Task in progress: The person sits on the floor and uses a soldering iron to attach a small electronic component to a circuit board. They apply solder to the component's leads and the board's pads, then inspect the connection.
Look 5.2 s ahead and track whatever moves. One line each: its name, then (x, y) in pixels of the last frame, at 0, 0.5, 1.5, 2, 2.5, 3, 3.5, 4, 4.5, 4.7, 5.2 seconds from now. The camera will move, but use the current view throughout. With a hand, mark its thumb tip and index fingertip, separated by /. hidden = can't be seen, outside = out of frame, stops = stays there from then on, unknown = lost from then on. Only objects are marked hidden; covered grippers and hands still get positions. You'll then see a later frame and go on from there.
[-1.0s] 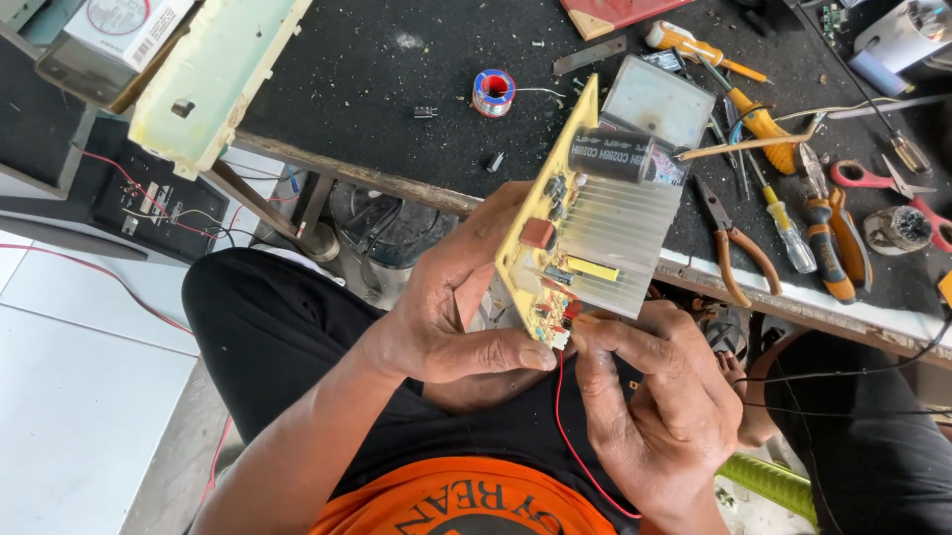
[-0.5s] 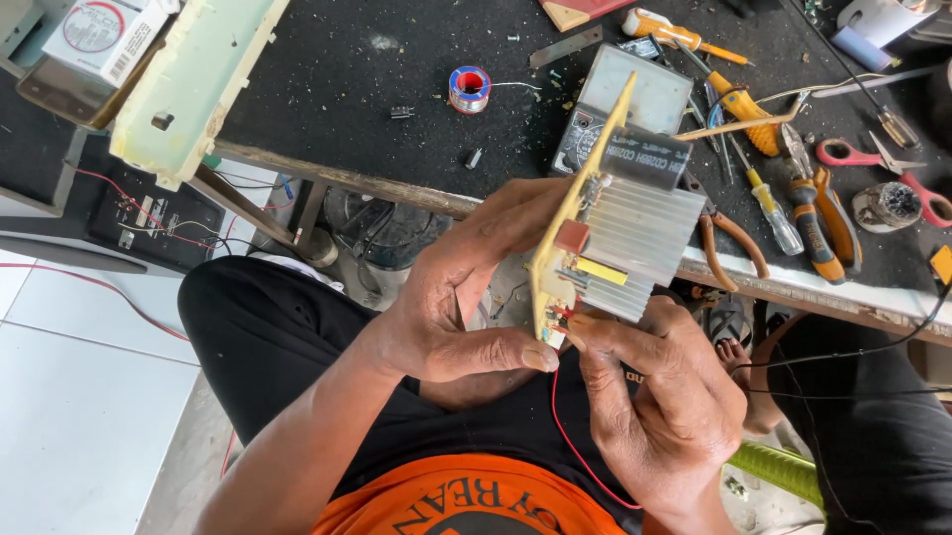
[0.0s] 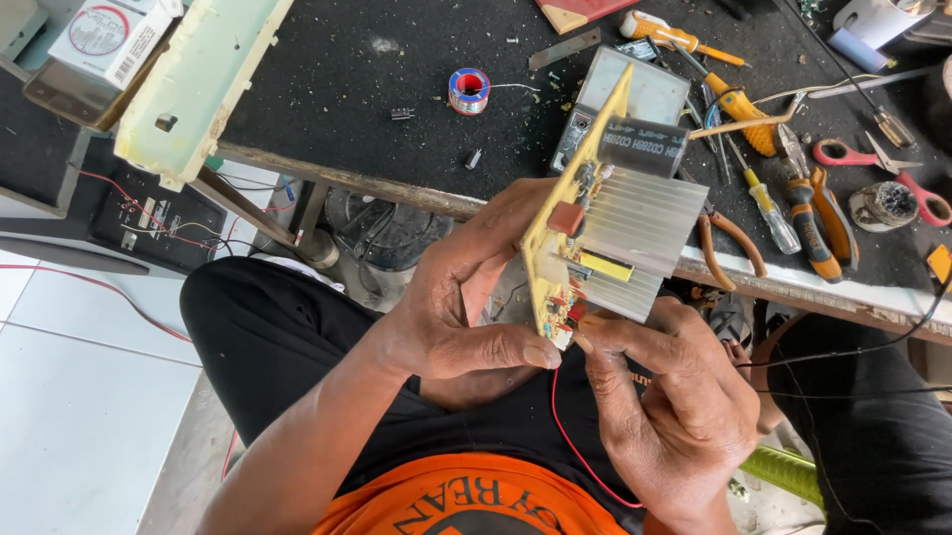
yellow circuit board with heatsinks: (595, 220) (619, 229) (581, 213) (594, 216) (591, 217) (572, 212) (576, 217) (580, 222) (603, 231) (612, 238) (576, 220)
left hand: (545, 354)/(575, 197) (552, 351)/(584, 186) (561, 334)/(557, 154) (563, 343)/(585, 176) (563, 339)/(595, 213) (553, 333)/(544, 144) (553, 348)/(546, 165) (548, 345)/(553, 177) (555, 357)/(586, 211) (556, 356)/(594, 217) (563, 344)/(558, 192)
right hand: (592, 341)/(598, 330) (593, 334)/(602, 328) (613, 352)/(620, 344) (610, 343)/(610, 339) (615, 344)/(622, 336) (604, 359)/(614, 345) (599, 361)/(610, 346) (591, 372)/(604, 346) (589, 374)/(594, 341) (593, 370)/(598, 338) (594, 353)/(613, 346)

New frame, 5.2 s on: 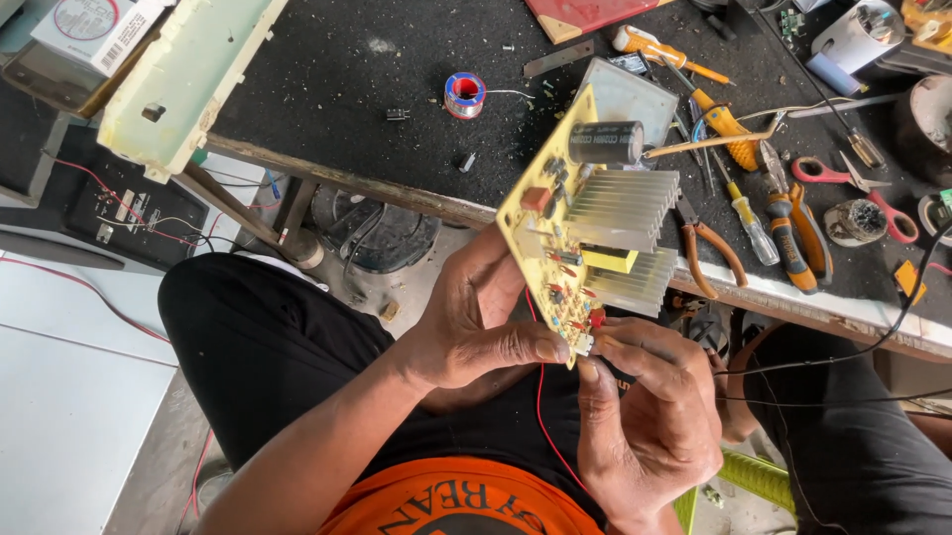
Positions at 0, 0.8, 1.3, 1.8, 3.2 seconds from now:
yellow circuit board with heatsinks: (574, 226) (608, 288) (599, 314) (584, 304) (578, 304)
left hand: (559, 348)/(557, 197) (562, 359)/(585, 223) (565, 381)/(575, 236) (556, 373)/(580, 236) (550, 367)/(561, 223)
right hand: (588, 357)/(608, 350) (593, 361)/(602, 340) (594, 372)/(596, 342) (588, 368)/(607, 345) (588, 360)/(594, 334)

